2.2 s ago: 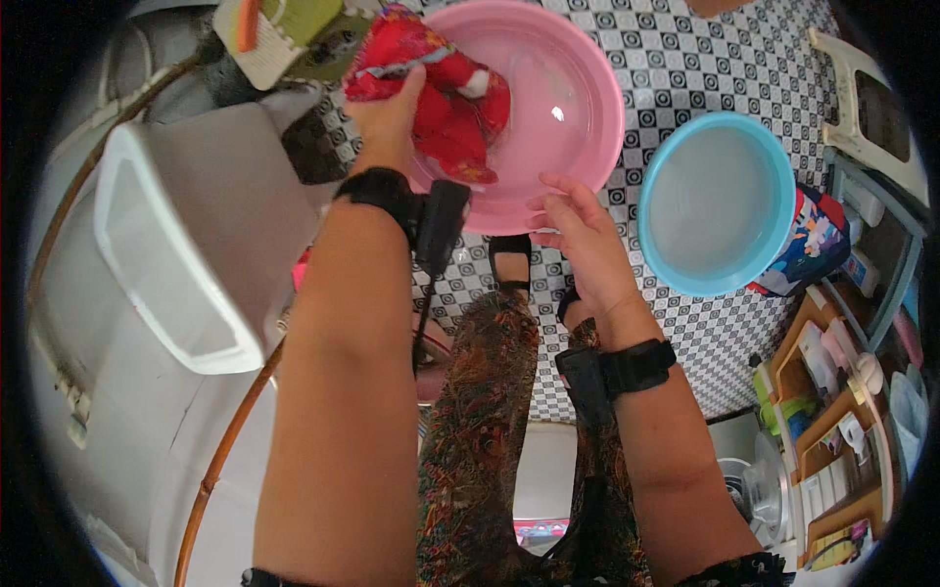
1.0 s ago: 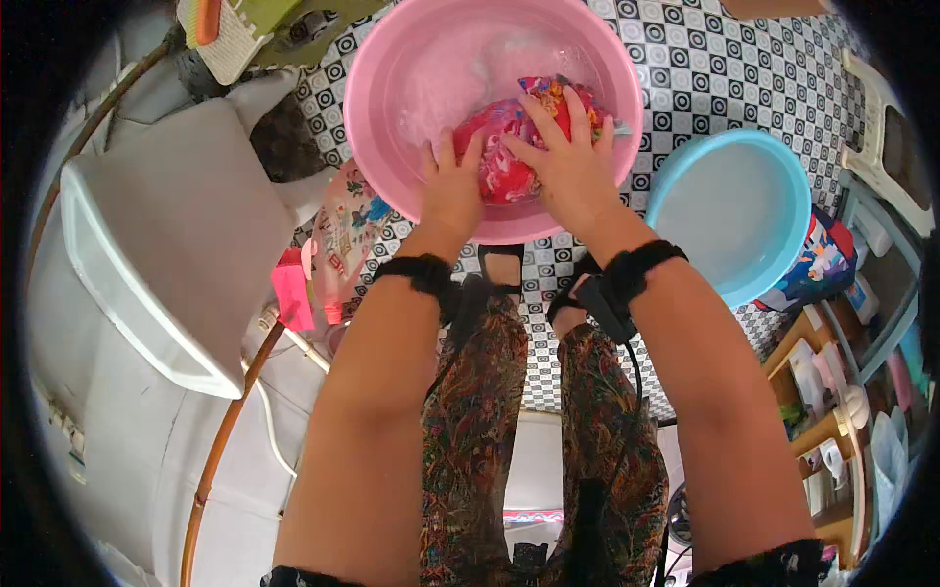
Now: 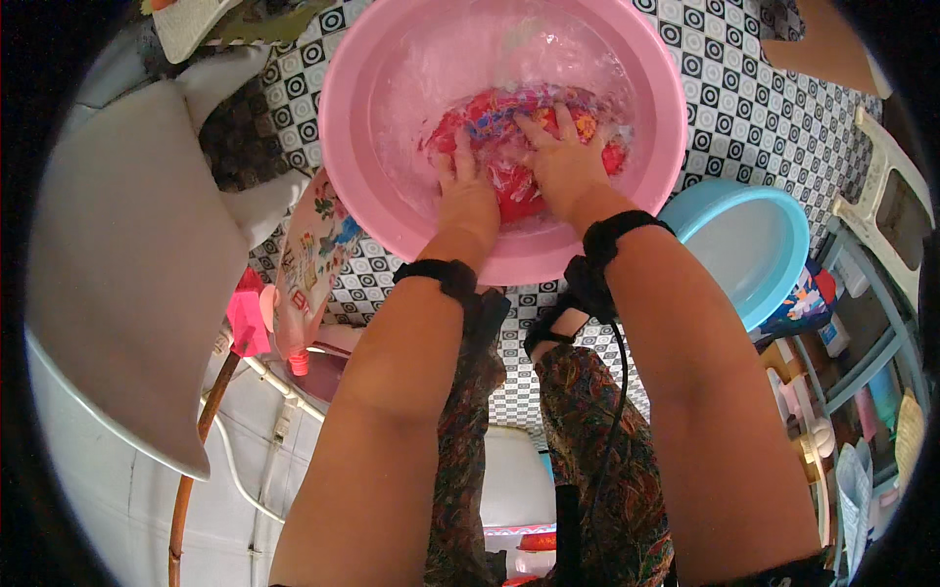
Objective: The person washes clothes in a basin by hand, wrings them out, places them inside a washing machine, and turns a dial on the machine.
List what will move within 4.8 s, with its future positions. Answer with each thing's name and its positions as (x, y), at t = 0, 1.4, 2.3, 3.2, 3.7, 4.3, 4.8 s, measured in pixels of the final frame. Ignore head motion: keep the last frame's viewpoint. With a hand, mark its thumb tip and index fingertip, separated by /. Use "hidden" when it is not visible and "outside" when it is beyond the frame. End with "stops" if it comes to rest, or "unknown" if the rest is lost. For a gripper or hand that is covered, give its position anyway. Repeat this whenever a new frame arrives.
red floral garment: (521, 147) (522, 150) (517, 131) (540, 141) (516, 151) (517, 132) (542, 274)
left hand: (480, 186)/(485, 152) (481, 219)/(483, 142) (473, 164)/(472, 125) (472, 183)/(489, 97) (491, 218)/(496, 130) (475, 170)/(486, 117) (454, 318)/(447, 224)
right hand: (544, 174)/(512, 150) (551, 187)/(515, 138) (540, 156)/(511, 119) (572, 180)/(562, 124) unknown

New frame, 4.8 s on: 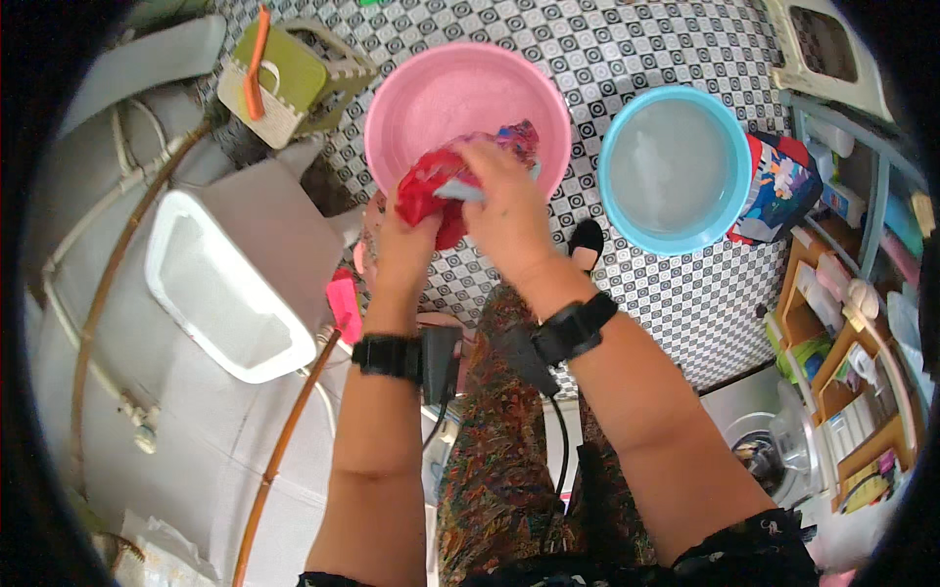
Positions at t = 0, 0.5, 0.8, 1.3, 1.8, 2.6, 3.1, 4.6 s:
red floral garment: (458, 176) (444, 185) (447, 192) (417, 234) (409, 260) (403, 216) (443, 186) (327, 241)
left hand: (440, 212)/(428, 178) (381, 217)/(400, 209) (375, 218)/(400, 204) (309, 299)/(349, 268) (318, 320)/(349, 295) (341, 280)/(329, 227) (390, 266)/(399, 166) (275, 327)/(306, 282)
right hand: (479, 198)/(465, 149) (390, 294)/(411, 167) (420, 273)/(435, 161) (575, 212)/(493, 195) (523, 177)/(492, 142) (465, 159)/(460, 104) (452, 109)/(450, 110) (434, 91)/(426, 115)

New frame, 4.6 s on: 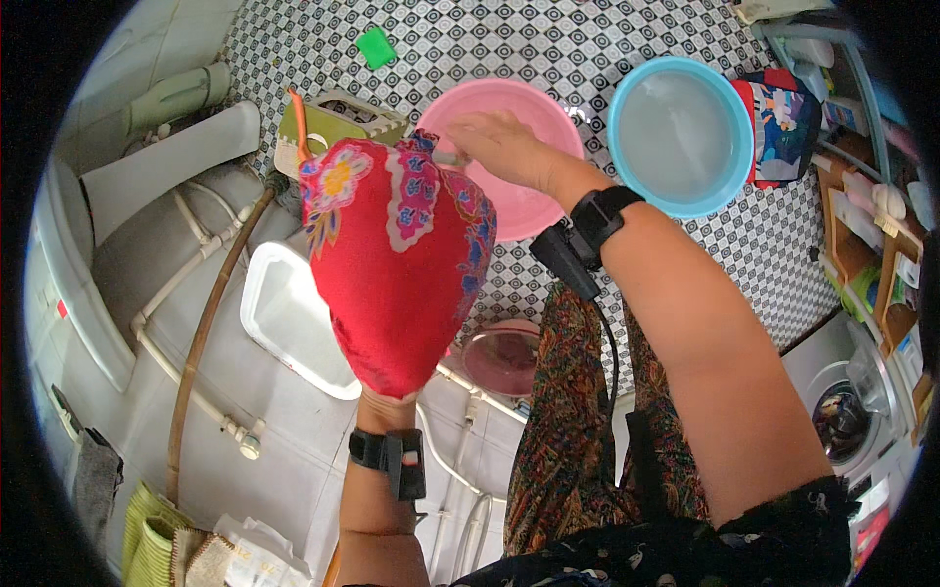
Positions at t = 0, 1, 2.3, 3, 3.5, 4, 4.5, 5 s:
red floral garment: (399, 257) (423, 300) (428, 254) (540, 282) (773, 371) (810, 418) (837, 419) (835, 416)
left hand: (369, 324)/(388, 289) (382, 317)/(408, 294) (399, 260)/(393, 223) (452, 255)/(438, 231) (748, 293)/(758, 271) (836, 380)/(828, 361) (840, 367)/(834, 358) (853, 350)/(848, 344)
right hand: (446, 137)/(449, 153) (430, 278)/(423, 237) (438, 194)/(455, 185) (603, 281)/(591, 200) (791, 369)/(769, 312) (795, 448)/(800, 431) (831, 438)/(832, 435) (822, 420)/(816, 412)

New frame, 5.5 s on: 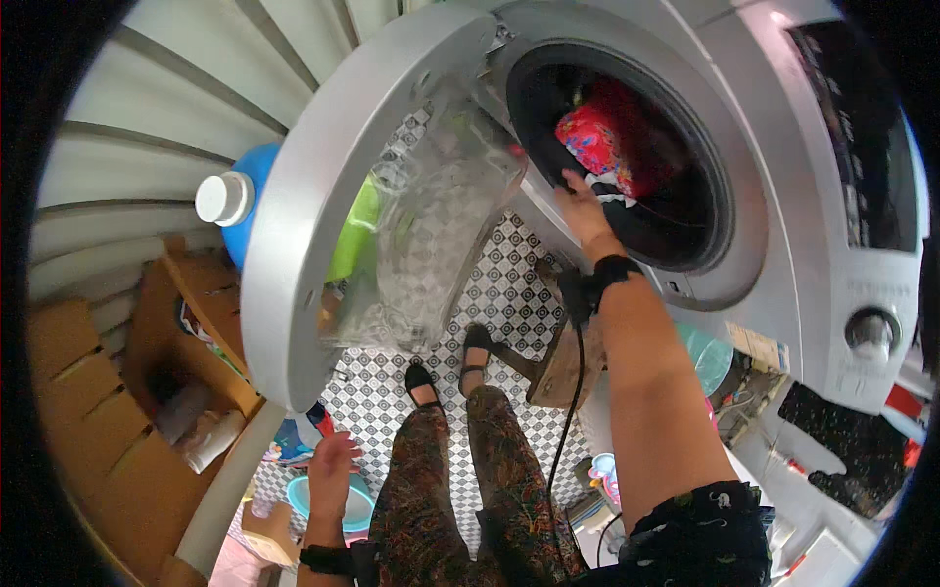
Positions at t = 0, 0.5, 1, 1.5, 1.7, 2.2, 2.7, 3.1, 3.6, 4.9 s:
red floral garment: (605, 141) (662, 139) (609, 150) (609, 150) (609, 150) hidden hidden hidden hidden hidden
round washing machine door: (385, 213) (385, 213) (385, 213) (429, 220) (548, 223) (615, 192) (620, 188) (609, 175) (613, 185) (613, 185)
left hand: (346, 447)/(346, 436) (357, 451)/(356, 440) (312, 457)/(282, 429) (382, 424)/(346, 366) (520, 475)/(526, 404) (399, 488)/(395, 454) (360, 523)/(359, 497) (346, 531)/(349, 506) (347, 572)/(348, 545) (311, 573)/(304, 546)
right hand: (555, 189)/(563, 172) (629, 194)/(636, 189) (556, 245)/(551, 232) (635, 428)/(629, 417) (629, 431)/(623, 416) (674, 384)/(656, 376) (644, 272)/(636, 265) (657, 262)/(650, 261) (761, 349)/(746, 349) (795, 315)/(779, 321)

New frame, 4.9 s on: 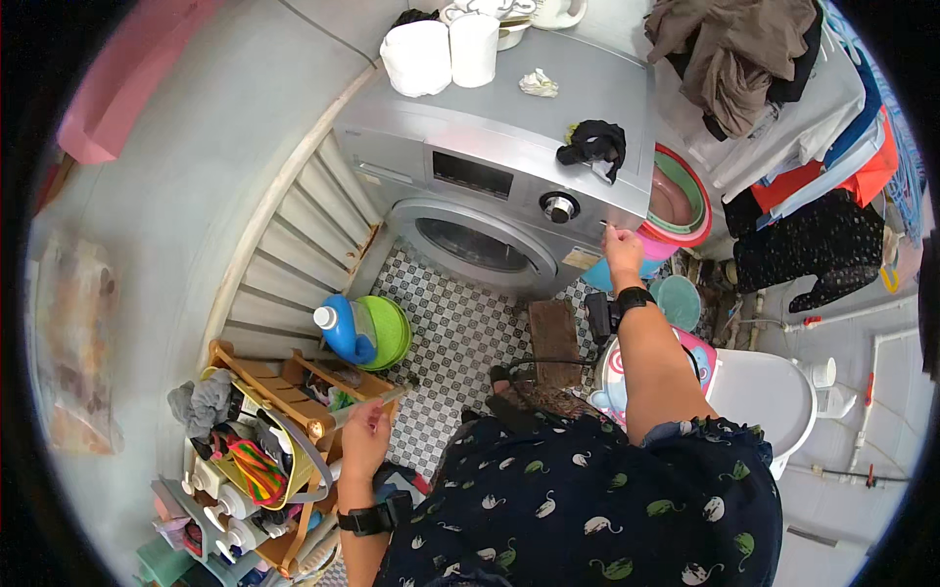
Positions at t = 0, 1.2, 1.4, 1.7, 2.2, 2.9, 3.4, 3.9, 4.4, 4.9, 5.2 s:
left hand: (383, 417)/(380, 403) (385, 426)/(382, 411) (383, 427)/(378, 413) (383, 424)/(379, 411) (386, 423)/(382, 410) (384, 424)/(381, 410) (384, 424)/(381, 410) (384, 424)/(381, 410) (383, 434)/(379, 419) (392, 440)/(387, 425) (401, 467)/(398, 453)
right hand: (605, 227)/(606, 238) (553, 200)/(554, 221) (557, 196)/(547, 217) (563, 198)/(546, 215) (562, 199)/(546, 217) (572, 203)/(544, 213) (576, 208)/(541, 211) (528, 240)/(518, 251) (506, 201)/(512, 213) (508, 201)/(512, 213) (498, 236)/(501, 244)

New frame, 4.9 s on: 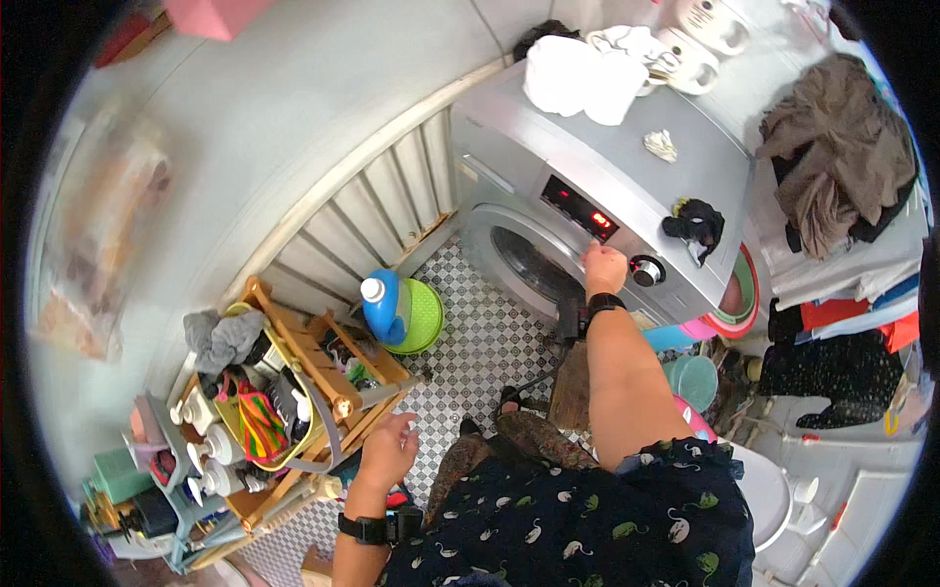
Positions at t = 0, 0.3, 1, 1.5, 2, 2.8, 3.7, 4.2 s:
left hand: (414, 436)/(414, 420) (411, 463)/(411, 449) (403, 565)/(402, 563) outside outside outside outside (272, 585)/(272, 585)
right hand: (592, 241)/(590, 253) (571, 271)/(572, 279) (527, 345)/(530, 348) (486, 395)/(491, 394) (440, 459)/(444, 456) (433, 560)/(433, 554) (430, 535)/(437, 528) outside

